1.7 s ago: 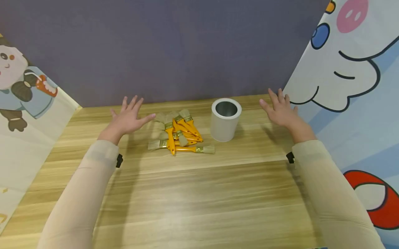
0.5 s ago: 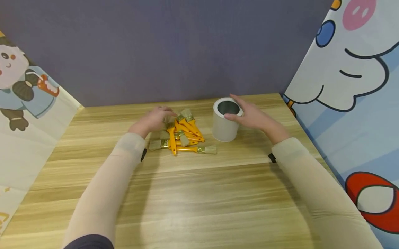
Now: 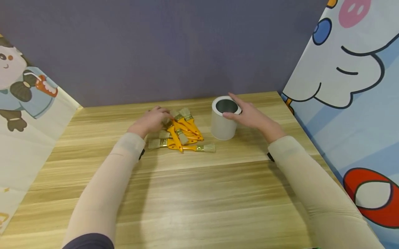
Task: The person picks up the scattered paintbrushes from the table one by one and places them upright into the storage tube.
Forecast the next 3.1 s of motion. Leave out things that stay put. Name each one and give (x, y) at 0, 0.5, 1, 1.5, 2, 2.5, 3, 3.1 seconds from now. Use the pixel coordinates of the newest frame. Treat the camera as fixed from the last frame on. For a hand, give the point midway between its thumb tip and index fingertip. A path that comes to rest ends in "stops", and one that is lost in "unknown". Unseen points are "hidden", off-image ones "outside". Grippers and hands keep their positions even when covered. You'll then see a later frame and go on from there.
orange-handled paintbrush: (174, 135) (179, 131) (179, 135) (176, 132) (177, 115) (176, 104) (168, 105) (168, 99)
left hand: (169, 122) (167, 126) (171, 132) (169, 131) (169, 113) (167, 103) (165, 97) (166, 91)

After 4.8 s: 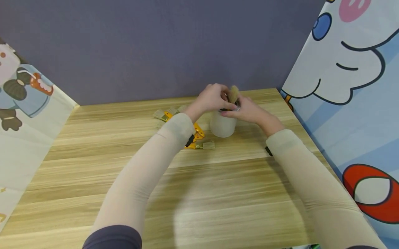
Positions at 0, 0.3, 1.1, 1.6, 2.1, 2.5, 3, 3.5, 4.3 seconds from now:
orange-handled paintbrush: (182, 125) (182, 125) (182, 125) (182, 125) (180, 125) (180, 123) (177, 102) (180, 91) (216, 72)
left hand: (237, 101) (235, 95) (178, 104) (185, 126) (187, 129) (186, 128) (183, 104) (181, 87) (220, 63)

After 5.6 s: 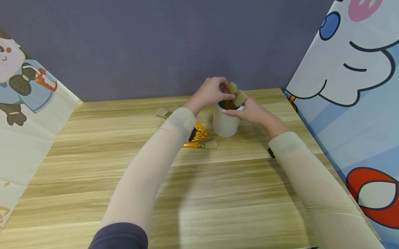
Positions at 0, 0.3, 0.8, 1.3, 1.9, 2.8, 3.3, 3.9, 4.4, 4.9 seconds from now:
left hand: (235, 93) (234, 91) (239, 87) (239, 86) (209, 77) (194, 107) (193, 112) (196, 114) (196, 112) (194, 113)

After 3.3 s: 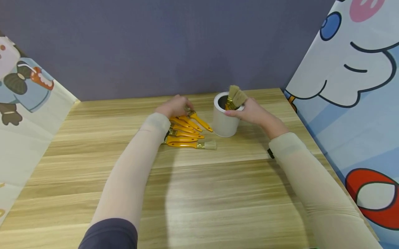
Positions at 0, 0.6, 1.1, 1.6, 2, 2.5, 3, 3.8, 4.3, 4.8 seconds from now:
orange-handled paintbrush: (197, 118) (198, 117) (197, 116) (196, 115) (197, 115) (197, 114) (199, 111) (208, 110) (210, 99) (218, 69)
left hand: (192, 112) (196, 114) (195, 112) (193, 112) (193, 112) (191, 109) (198, 107) (208, 107) (211, 94) (221, 61)

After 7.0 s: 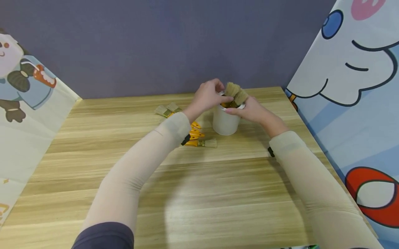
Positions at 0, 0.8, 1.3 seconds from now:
left hand: (230, 94) (194, 84) (180, 103)

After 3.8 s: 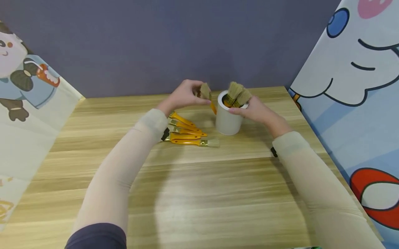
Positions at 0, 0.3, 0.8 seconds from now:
orange-handled paintbrush: (210, 101) (209, 94) (222, 66)
left hand: (210, 98) (211, 87) (225, 59)

